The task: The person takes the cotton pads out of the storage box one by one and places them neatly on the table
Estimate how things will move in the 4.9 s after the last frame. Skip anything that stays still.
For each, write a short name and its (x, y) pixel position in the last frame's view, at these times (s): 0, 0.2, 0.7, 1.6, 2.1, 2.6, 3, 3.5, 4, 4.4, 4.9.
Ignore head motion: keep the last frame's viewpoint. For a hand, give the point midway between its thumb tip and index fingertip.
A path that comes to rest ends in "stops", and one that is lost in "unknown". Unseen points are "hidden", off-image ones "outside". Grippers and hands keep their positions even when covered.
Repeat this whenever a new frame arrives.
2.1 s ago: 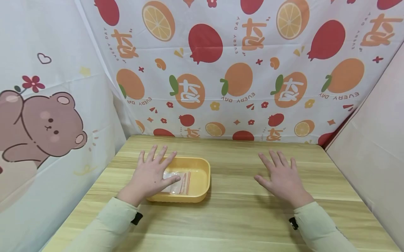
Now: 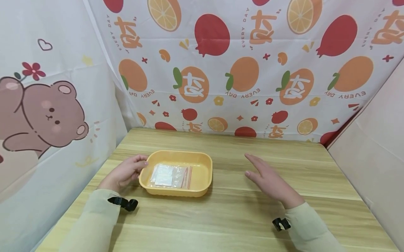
cotton pad in clear zip bag: (170, 176) (170, 176) (170, 176) (170, 176) (170, 176) (169, 177) (170, 177) (172, 176) (177, 176) (184, 168) (205, 160)
right hand: (235, 163) (231, 159) (204, 154) (176, 166) (174, 172) (174, 177) (178, 175) (170, 172) (171, 166) (177, 157) (196, 149)

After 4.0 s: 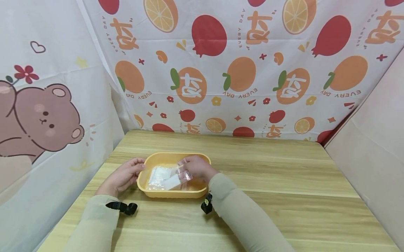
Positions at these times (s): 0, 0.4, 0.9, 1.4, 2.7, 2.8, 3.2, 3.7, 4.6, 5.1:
cotton pad in clear zip bag: (176, 178) (183, 170) (203, 161) (232, 166) (238, 179) (235, 178) (229, 177) stops
right hand: (169, 167) (175, 158) (194, 150) (216, 153) (218, 170) (216, 169) (209, 170) (209, 165) (208, 160) (200, 148)

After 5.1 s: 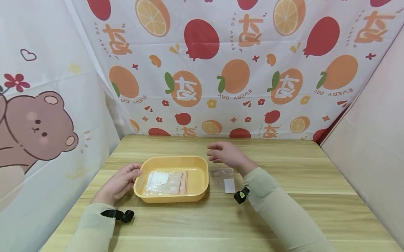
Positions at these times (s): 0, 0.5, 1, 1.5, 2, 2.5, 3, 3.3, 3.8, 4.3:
cotton pad in clear zip bag: (165, 183) (165, 183) (165, 183) (165, 183) (165, 181) (161, 182) (162, 183) (165, 183) (167, 182) (176, 176)
right hand: (197, 151) (176, 160) (172, 169) (171, 171) (170, 175) (165, 178) (165, 183) (166, 180) (169, 175) (171, 168)

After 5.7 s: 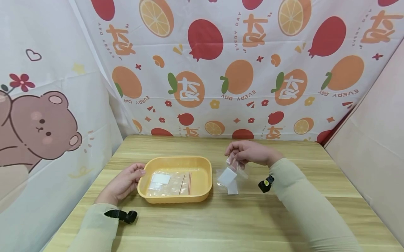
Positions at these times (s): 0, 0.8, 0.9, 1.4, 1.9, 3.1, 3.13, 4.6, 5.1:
cotton pad in clear zip bag: (232, 172) (254, 188) (254, 187) (248, 182) stops
right hand: (220, 158) (235, 173) (233, 173) (228, 168) (227, 167) (223, 158) (222, 158) (174, 168) (174, 169)

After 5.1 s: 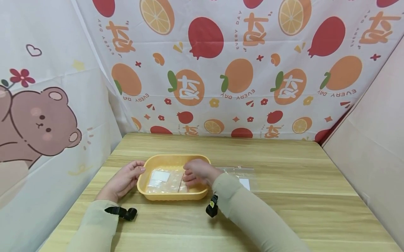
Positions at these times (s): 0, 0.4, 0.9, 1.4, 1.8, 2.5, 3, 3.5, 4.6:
cotton pad in clear zip bag: (167, 180) (165, 180) (163, 179) (163, 179) (163, 179) (166, 176) (172, 173) (181, 164) (225, 156)
right hand: (174, 167) (171, 169) (170, 169) (166, 173) (163, 180) (165, 173) (166, 170) (171, 158) (214, 148)

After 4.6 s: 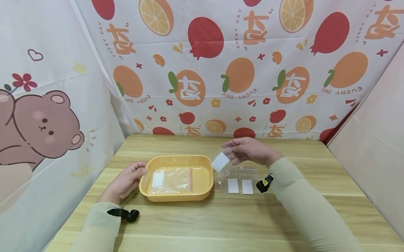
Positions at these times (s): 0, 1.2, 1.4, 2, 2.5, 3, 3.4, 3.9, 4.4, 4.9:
cotton pad in clear zip bag: (226, 157) (271, 179) (274, 185) (273, 183) stops
right hand: (215, 148) (256, 170) (258, 174) (256, 172) (253, 169) (252, 164) (243, 159) (227, 153) (204, 156) (183, 163)

